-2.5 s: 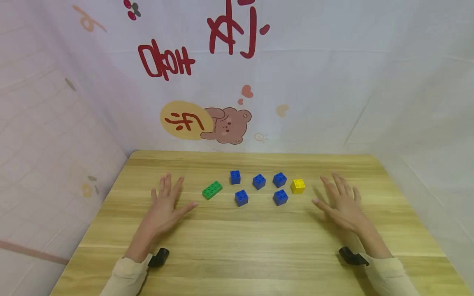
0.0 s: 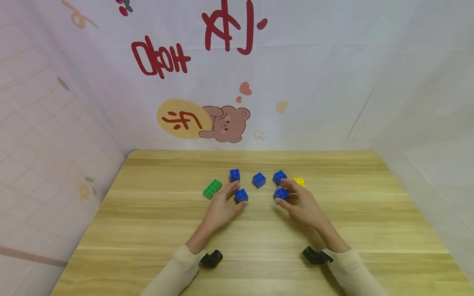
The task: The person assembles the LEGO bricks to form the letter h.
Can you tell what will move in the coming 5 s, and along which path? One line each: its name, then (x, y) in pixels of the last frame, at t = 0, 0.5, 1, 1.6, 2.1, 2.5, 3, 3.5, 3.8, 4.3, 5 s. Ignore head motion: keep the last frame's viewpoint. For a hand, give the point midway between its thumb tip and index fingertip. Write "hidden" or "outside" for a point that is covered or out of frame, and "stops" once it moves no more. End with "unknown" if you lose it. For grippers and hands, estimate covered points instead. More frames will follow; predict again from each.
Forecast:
blue square LEGO brick: (241, 196) (241, 196) (242, 195) (247, 197) (250, 197) (253, 197) (257, 197) (261, 197) stops
blue square LEGO brick: (281, 195) (280, 195) (279, 195) (278, 193) (277, 191) (276, 190) (273, 188) (269, 186) (267, 187) (264, 191) (264, 190)
left hand: (242, 193) (242, 197) (243, 197) (248, 198) (251, 199) (254, 199) (258, 198) stops
right hand: (279, 192) (277, 193) (278, 196) (277, 194) (276, 191) (275, 189) (272, 188) (267, 187) (266, 188) (263, 191) (262, 191)

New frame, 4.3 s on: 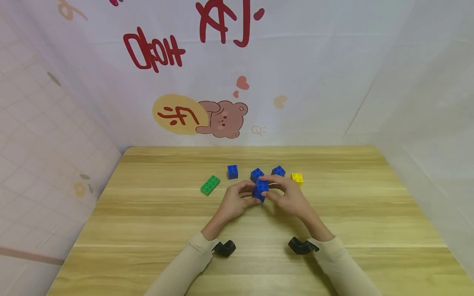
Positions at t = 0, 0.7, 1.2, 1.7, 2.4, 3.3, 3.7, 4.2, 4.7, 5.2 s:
left hand: (259, 195) (259, 196) (259, 196) (260, 196) (259, 196) (260, 196) (260, 195) (256, 193) (247, 184) (233, 170)
right hand: (261, 188) (260, 188) (259, 188) (260, 188) (259, 190) (261, 191) (260, 190) (268, 187) (279, 180) (293, 173)

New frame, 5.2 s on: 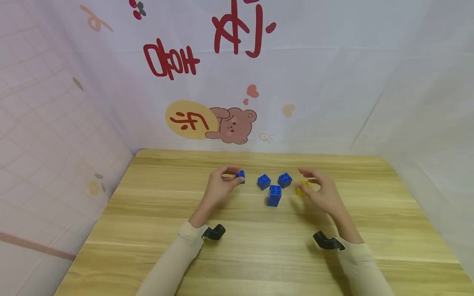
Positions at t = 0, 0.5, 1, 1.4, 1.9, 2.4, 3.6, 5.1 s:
blue square LEGO brick: (240, 176) (240, 176) (240, 175) (241, 177) (245, 183) (248, 190) (256, 201) (262, 210)
yellow square LEGO brick: (302, 187) (302, 187) (303, 185) (302, 187) (298, 193) (294, 200) (285, 212) (276, 208)
left hand: (241, 175) (239, 174) (242, 176) (244, 178) (248, 183) (252, 192) (260, 205) (266, 213)
right hand: (299, 179) (305, 180) (301, 186) (300, 189) (296, 195) (292, 202) (281, 214) (273, 211)

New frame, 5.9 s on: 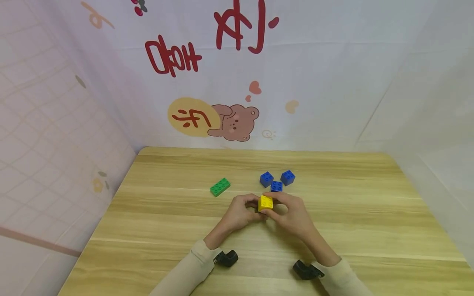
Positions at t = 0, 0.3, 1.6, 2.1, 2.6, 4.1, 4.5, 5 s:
yellow square LEGO brick: (266, 203) (266, 203) (266, 203) (266, 203) (266, 203) (264, 203) (261, 198) (260, 193)
left hand: (268, 213) (267, 212) (267, 212) (266, 211) (265, 211) (264, 211) (261, 205) (260, 200)
right hand: (264, 206) (263, 206) (262, 205) (262, 205) (261, 205) (265, 205) (276, 194) (281, 187)

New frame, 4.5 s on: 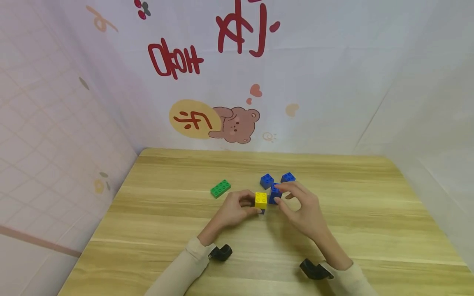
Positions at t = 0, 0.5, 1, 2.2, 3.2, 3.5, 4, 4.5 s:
green rectangular LEGO plate: (221, 188) (221, 188) (221, 188) (221, 188) (222, 188) (225, 184) (225, 183) (230, 184)
left hand: (261, 207) (260, 201) (261, 199) (234, 182) (222, 189) (225, 185) (227, 181) (232, 181)

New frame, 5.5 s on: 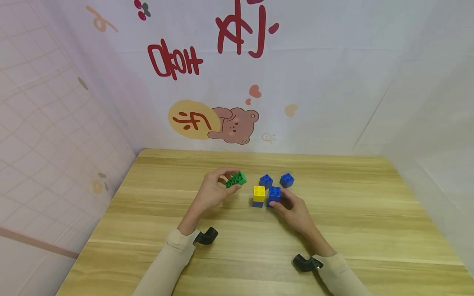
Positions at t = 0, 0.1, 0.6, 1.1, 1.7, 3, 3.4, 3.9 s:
green rectangular LEGO plate: (236, 180) (237, 179) (248, 177) (260, 182) (268, 187) (268, 181) (267, 187) (266, 188)
left hand: (240, 180) (241, 179) (253, 178) (267, 183) (276, 189) (266, 182) (262, 190) (264, 188)

